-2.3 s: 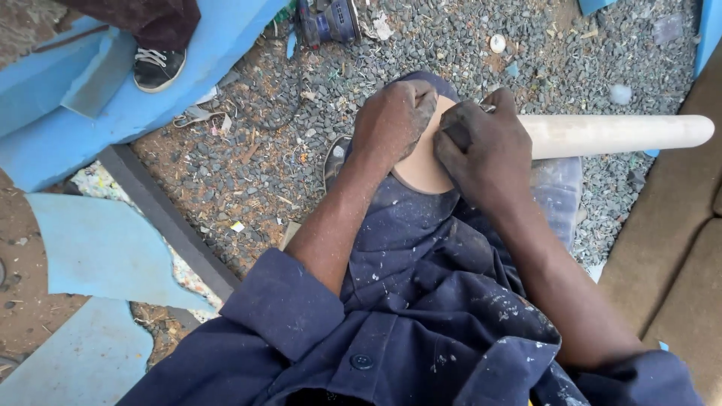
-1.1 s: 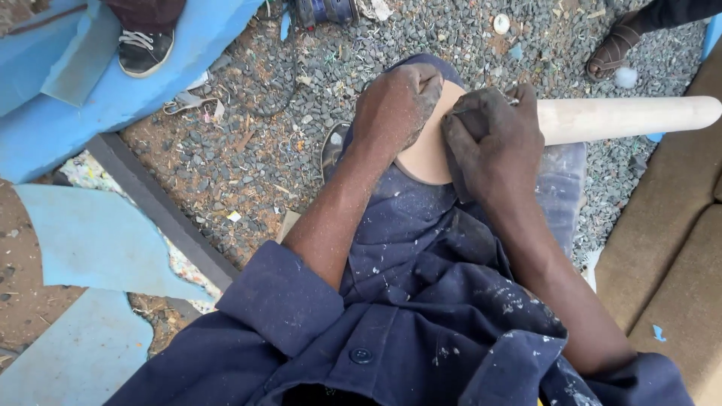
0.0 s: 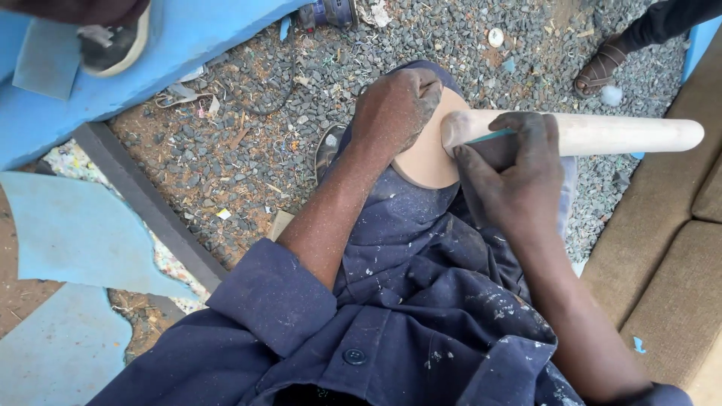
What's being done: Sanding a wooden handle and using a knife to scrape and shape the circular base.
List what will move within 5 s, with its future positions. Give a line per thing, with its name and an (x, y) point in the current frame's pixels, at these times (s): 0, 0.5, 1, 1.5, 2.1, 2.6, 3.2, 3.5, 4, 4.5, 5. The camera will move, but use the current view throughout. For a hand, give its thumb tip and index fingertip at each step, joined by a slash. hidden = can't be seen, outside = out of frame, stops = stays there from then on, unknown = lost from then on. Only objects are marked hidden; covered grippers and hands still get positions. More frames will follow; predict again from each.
wooden handle with circular base: (553, 134) (553, 132) (554, 125) (555, 157) (566, 173) (566, 176) (554, 173) (556, 173) (562, 171) (558, 173) (567, 174)
dark sandpaper sheet: (489, 161) (477, 146) (477, 144) (510, 178) (491, 137) (399, 86) (459, 129) (462, 118) (471, 106) (461, 82) (467, 128)
left hand: (432, 90)/(432, 92) (429, 92)/(427, 110) (429, 84)/(428, 94) (438, 83)/(437, 80) (479, 194)/(488, 112) (401, 120)/(391, 101) (455, 169)/(453, 134) (458, 153)/(447, 118) (458, 152)/(459, 104) (461, 123)/(455, 82) (456, 177)/(454, 131)
right hand: (464, 154)/(501, 128) (459, 123)/(498, 106) (456, 126)/(494, 115) (512, 157)/(542, 117) (497, 101)/(509, 97) (502, 86)/(499, 93) (483, 103)/(484, 118) (482, 111)/(482, 119) (487, 104)/(481, 112) (481, 97)/(482, 112) (491, 97)/(484, 113)

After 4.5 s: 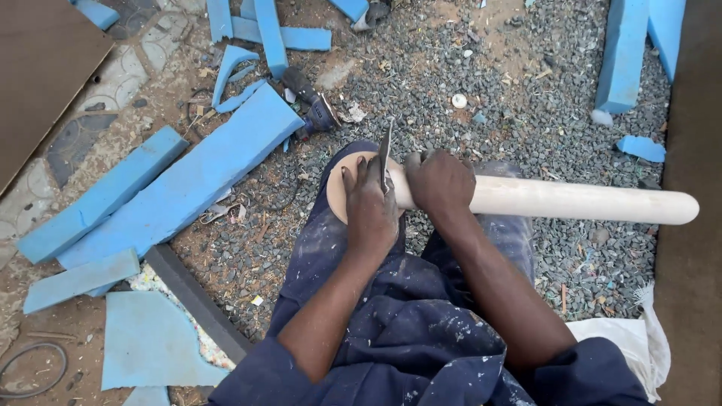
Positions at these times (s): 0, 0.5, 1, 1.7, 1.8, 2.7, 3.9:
wooden handle with circular base: (510, 196) (514, 195) (513, 207) (511, 198) (513, 201) (497, 202) (503, 201)
dark sandpaper sheet: (386, 157) (398, 188) (393, 169) (387, 183) (371, 187) (375, 179) (386, 202)
left hand: (397, 185)/(382, 158) (404, 226)/(388, 193) (410, 205)/(381, 174) (385, 211)/(384, 189) (367, 215)/(364, 207) (386, 205)/(371, 160) (397, 239)/(383, 205)

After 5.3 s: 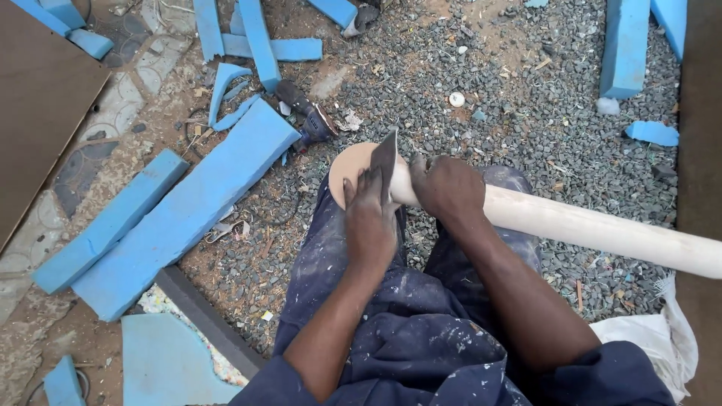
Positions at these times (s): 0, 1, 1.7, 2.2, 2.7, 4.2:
wooden handle with circular base: (530, 214) (528, 214) (526, 203) (520, 199) (513, 198) (493, 198)
dark sandpaper sheet: (385, 165) (385, 170) (397, 157) (396, 189) (352, 198) (365, 184)
left hand: (393, 197)/(384, 166) (393, 206)/(385, 176) (397, 191)/(389, 155) (395, 223)/(388, 188) (354, 220)/(351, 198) (384, 211)/(363, 185)
right hand: (423, 160)/(438, 179) (422, 162)/(437, 175) (422, 164)/(435, 173) (425, 161)/(435, 171) (421, 167)/(431, 173) (408, 169)/(417, 180)

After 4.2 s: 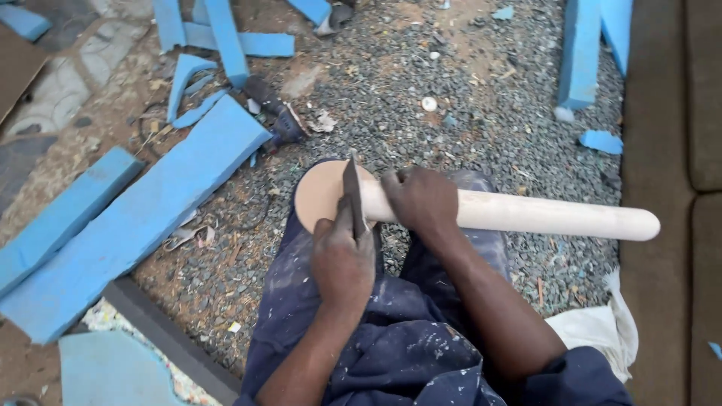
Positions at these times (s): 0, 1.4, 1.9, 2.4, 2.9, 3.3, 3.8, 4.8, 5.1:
wooden handle with circular base: (476, 210) (486, 234) (492, 243) (491, 235) (487, 235) (485, 232) (489, 225) (497, 222) (498, 229)
dark sandpaper sheet: (352, 195) (349, 187) (357, 171) (351, 192) (355, 167) (360, 167) (363, 178) (364, 178) (367, 173)
left hand: (371, 223)/(349, 195) (355, 221)/(345, 200) (356, 201)/(353, 187) (353, 221)/(347, 207) (355, 200)/(347, 183) (356, 202)/(355, 178) (358, 213)/(356, 194) (363, 216)/(356, 192) (366, 205)/(357, 184)
right hand: (393, 179)/(401, 190) (385, 184)/(405, 211) (390, 181)/(405, 205) (390, 179)/(405, 201) stops

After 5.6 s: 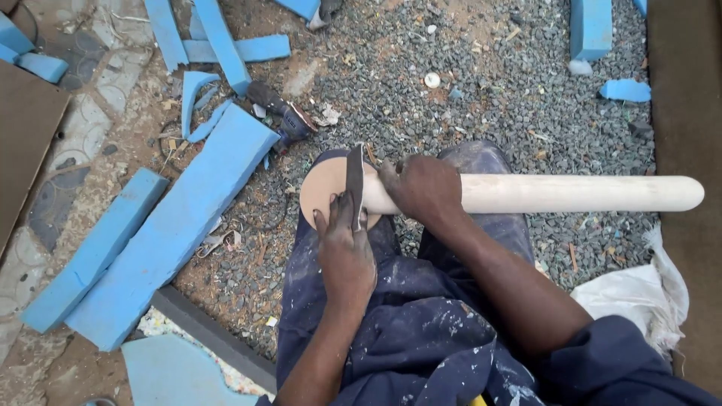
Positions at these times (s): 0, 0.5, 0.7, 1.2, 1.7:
wooden handle with circular base: (501, 193) (501, 192) (498, 193) (434, 199) (426, 204)
dark sandpaper sheet: (355, 184) (295, 133) (299, 136) (310, 148) (314, 154)
left hand: (359, 217)/(357, 203) (300, 164)/(308, 172) (298, 163)/(310, 169) (306, 165)/(310, 172) (311, 176)/(310, 173)
right hand: (386, 165)/(403, 176) (398, 159)/(409, 168) (402, 157)/(415, 168) (393, 174)/(385, 174) (349, 220)/(345, 194)

